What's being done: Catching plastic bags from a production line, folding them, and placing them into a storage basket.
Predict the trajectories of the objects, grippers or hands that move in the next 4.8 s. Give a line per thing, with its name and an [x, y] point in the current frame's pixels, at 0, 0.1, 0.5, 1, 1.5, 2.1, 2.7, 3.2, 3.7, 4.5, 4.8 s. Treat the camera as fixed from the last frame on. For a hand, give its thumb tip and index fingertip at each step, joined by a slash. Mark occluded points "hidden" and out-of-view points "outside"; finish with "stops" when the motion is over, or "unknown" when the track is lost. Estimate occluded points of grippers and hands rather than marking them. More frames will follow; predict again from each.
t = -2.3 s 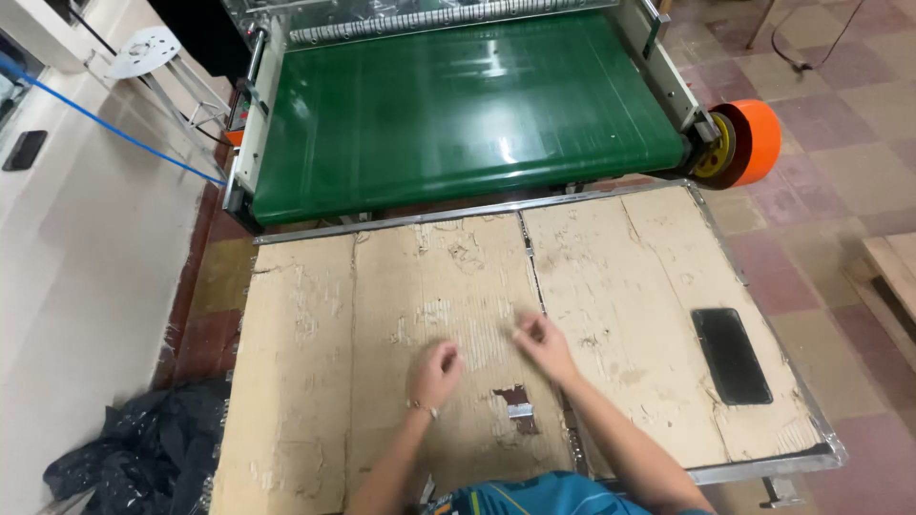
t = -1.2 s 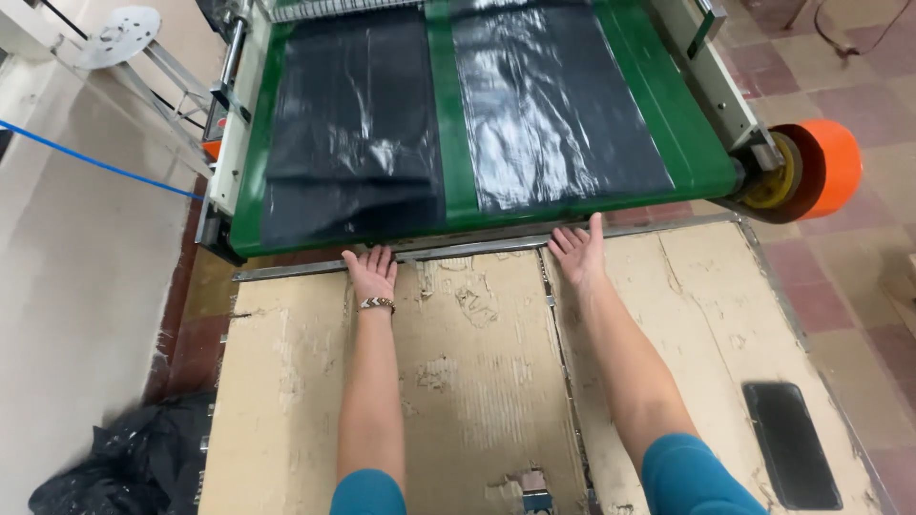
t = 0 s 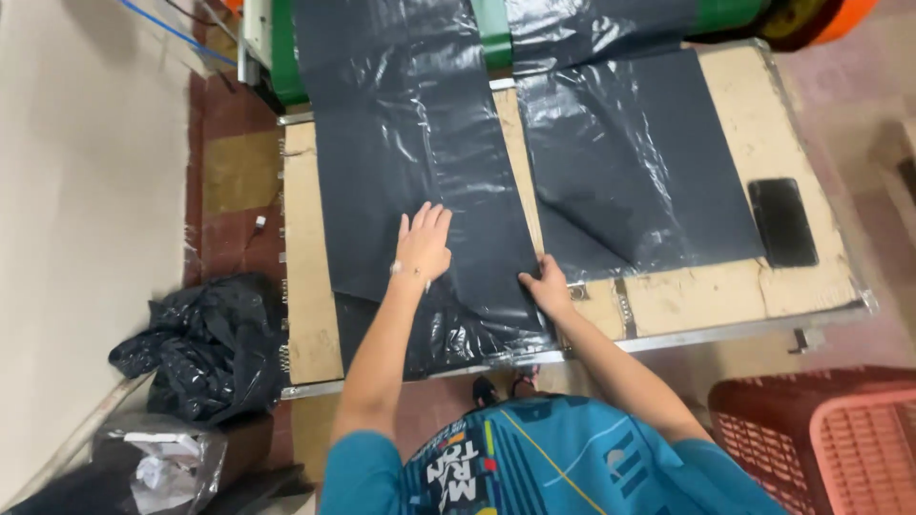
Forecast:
black plastic bag: [422, 179] [413, 189] [413, 216] [419, 250] [421, 409] [435, 196] [429, 185] [435, 225] [444, 256] [460, 290] [475, 272]
left hand: [442, 249]/[449, 215] [444, 260]/[447, 228] [445, 370]/[408, 343] [453, 374]/[422, 338] outside [356, 186]/[347, 185] [356, 187]/[331, 165] [314, 200]/[359, 207] [353, 264]/[323, 242] [417, 271]/[437, 297] [419, 270]/[405, 280]
right hand: [518, 275]/[529, 262] [518, 276]/[531, 263] [526, 280]/[541, 255] [520, 265]/[517, 245] [647, 408]/[626, 401] [505, 151]/[513, 149] [483, 127]/[500, 115] [518, 208]/[505, 200] [553, 274]/[532, 266] [484, 345]/[486, 349] [514, 298]/[504, 305]

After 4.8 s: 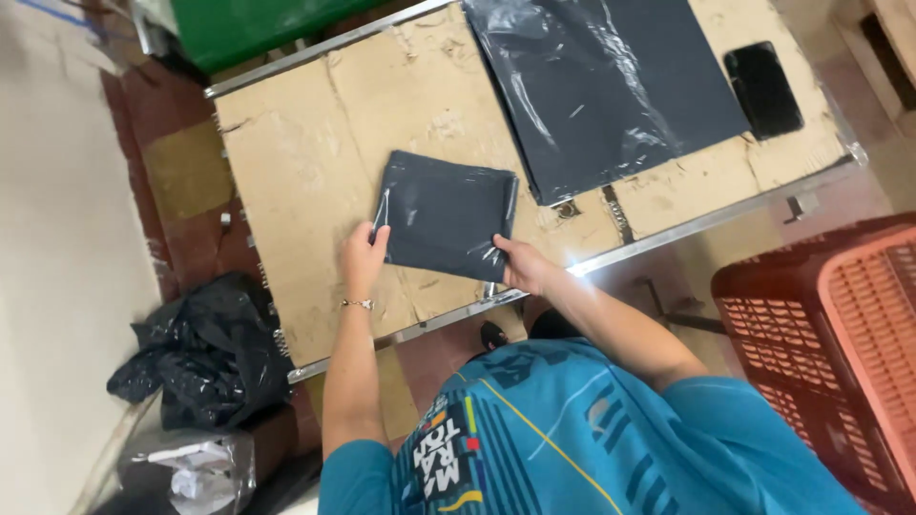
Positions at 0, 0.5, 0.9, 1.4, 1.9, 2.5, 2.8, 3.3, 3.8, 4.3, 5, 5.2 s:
black plastic bag: [445, 215] [380, 227] stops
black plastic bag: [601, 89] [568, 55] [567, 45] [573, 39] [599, 24] [615, 114] [540, 123] [531, 129] [534, 111] [558, 166] stops
left hand: [388, 226]/[375, 240] [491, 194]/[484, 161] [568, 209]/[570, 158] [577, 202]/[568, 157] [550, 182]/[553, 166] [478, 100]/[472, 93] [429, 64]/[432, 67] [450, 89]/[439, 92] [529, 93]/[526, 88] [453, 136]/[453, 133] [542, 245]/[538, 242] [532, 235]/[527, 239]
right hand: [490, 233]/[483, 244] [667, 98]/[683, 82] [665, 85]/[708, 51] [673, 101]/[692, 76] [773, 42]/[772, 16] [858, 35]/outside outside outside outside [673, 149]/[676, 146] [569, 214]/[559, 196] [564, 232]/[560, 198]

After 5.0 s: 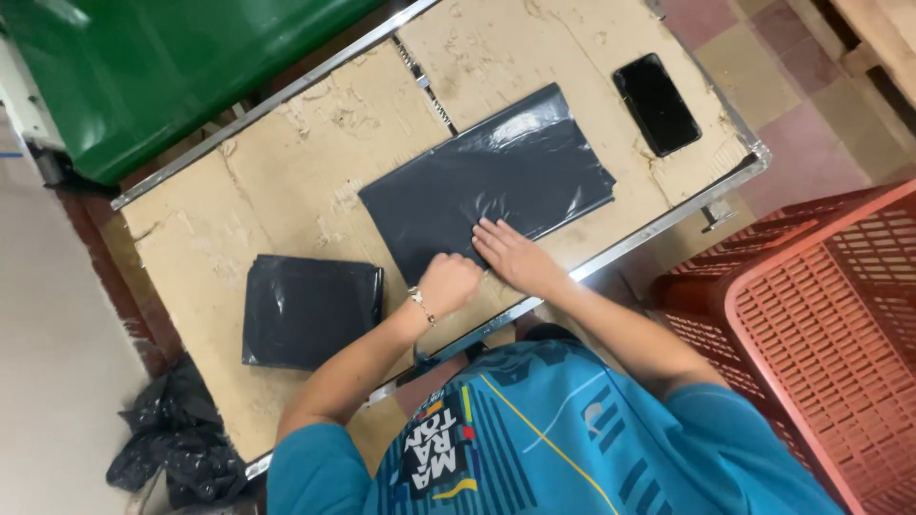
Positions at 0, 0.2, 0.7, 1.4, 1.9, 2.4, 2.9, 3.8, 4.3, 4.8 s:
black plastic bag: [311, 310] [311, 310] [311, 310] [311, 310] [311, 310] [311, 310] [311, 310] [644, 245] [810, 308] hidden
black plastic bag: [487, 186] [490, 187] [522, 203] [556, 178] [328, 278] [309, 312] [306, 303] [676, 249] [840, 300] [770, 304]
left hand: [475, 283]/[470, 280] [467, 271]/[463, 275] [500, 177]/[508, 203] [513, 155]/[501, 150] [262, 308]/[240, 311] [253, 304]/[233, 305] [281, 289]/[240, 280] [455, 338]/[435, 315] [443, 243]/[442, 240] [382, 259]/[384, 259]
right hand: [485, 257]/[473, 240] [487, 272]/[474, 241] [547, 258]/[539, 258] [585, 222]/[585, 223] [396, 289]/[397, 280] [362, 324]/[366, 298] [344, 407]/[312, 373] [749, 296]/[748, 290] [844, 324]/[846, 323] [901, 303]/[903, 314]

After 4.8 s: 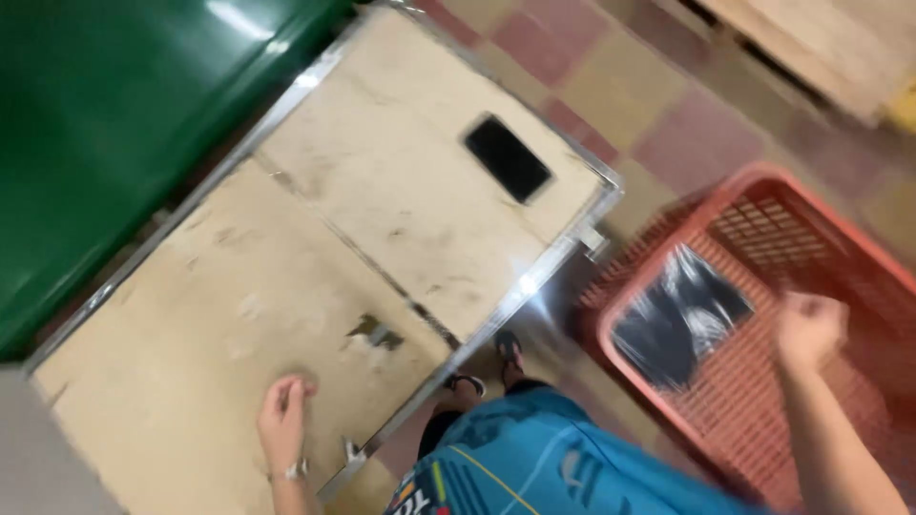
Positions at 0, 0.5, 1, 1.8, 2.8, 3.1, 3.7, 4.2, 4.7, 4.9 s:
black plastic bag: hidden outside outside outside [78, 482] [70, 483] [79, 443] [122, 383] [95, 458] [157, 447]
left hand: [295, 384]/[299, 381] [119, 308]/[140, 304] [67, 281]/[104, 266] outside outside outside [211, 512]/outside [227, 363]/[193, 349] [104, 453]/[156, 417] [154, 443]/[162, 436]
right hand: [784, 296]/[789, 304] [302, 148]/[302, 152] [261, 104]/[272, 126] [317, 413]/[315, 353] [294, 324]/[315, 303] [318, 346]/[330, 331] [323, 321]/[336, 313] [187, 274]/[145, 225] [230, 366]/[242, 363] [294, 372]/[293, 373]

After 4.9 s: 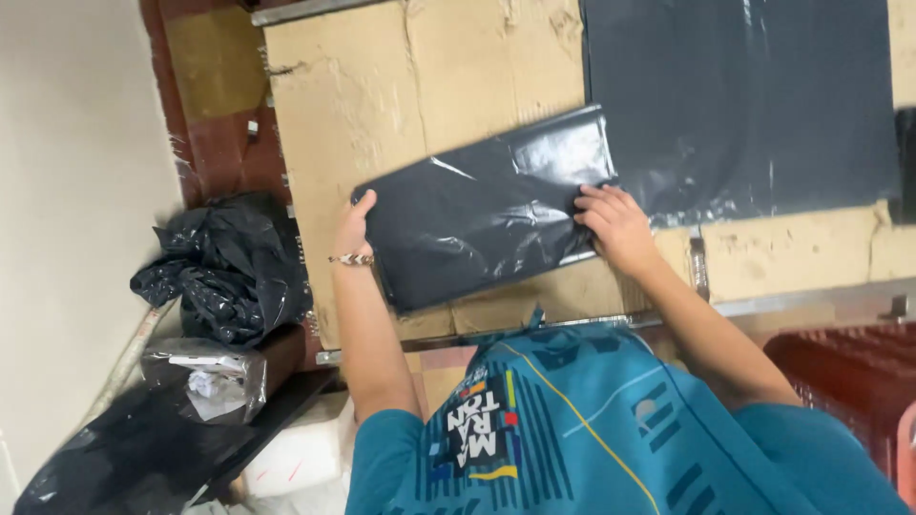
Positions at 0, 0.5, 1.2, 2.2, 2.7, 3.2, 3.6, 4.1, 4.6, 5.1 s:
black plastic bag: [487, 210] [489, 221] [489, 237] [438, 226] stops
black plastic bag: [737, 107] [737, 107] [737, 107] [713, 81] [752, 60] [737, 73] [745, 81] [845, 78] outside [684, 102]
left hand: [365, 183]/[366, 180] [503, 204]/[481, 166] [474, 332]/[461, 325] [638, 249]/[636, 200] [678, 231]/[657, 183] [626, 214]/[633, 174] [606, 221]/[635, 184] [660, 214]/[670, 204] outside/[805, 493] outside/[553, 9]
right hand: [587, 222]/[576, 220] [470, 206]/[472, 159] [484, 327]/[471, 310] [810, 97]/[878, 72] [804, 85]/[854, 66] [794, 130]/[848, 113] [817, 128]/[829, 132] outside outside [788, 8]/[818, 6]

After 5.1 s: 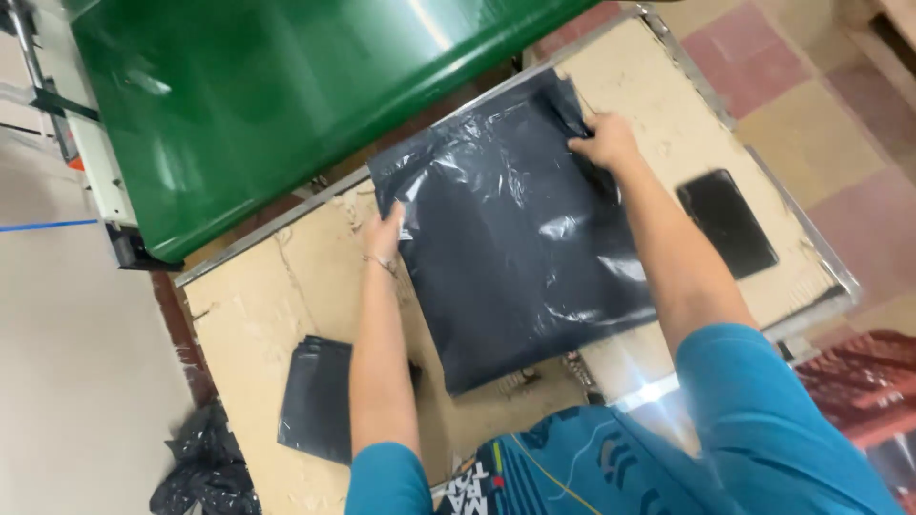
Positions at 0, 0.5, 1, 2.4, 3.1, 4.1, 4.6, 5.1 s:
black plastic bag: [515, 236] [512, 220] [513, 221] [573, 292] [625, 293] [385, 391] [341, 419] [340, 415]
left hand: [396, 199]/[389, 203] [414, 200]/[373, 196] [539, 263]/[524, 234] [534, 386]/[524, 383] [546, 274]/[531, 280] [322, 425]/[303, 428] [298, 400]/[288, 404] [329, 380]/[288, 367]
right hand: [568, 141]/[593, 130] [552, 115]/[583, 81] [559, 104]/[566, 74] [554, 381]/[544, 351] [650, 349]/[646, 345] [468, 383]/[463, 359] [410, 418]/[414, 387] outside/[351, 487]

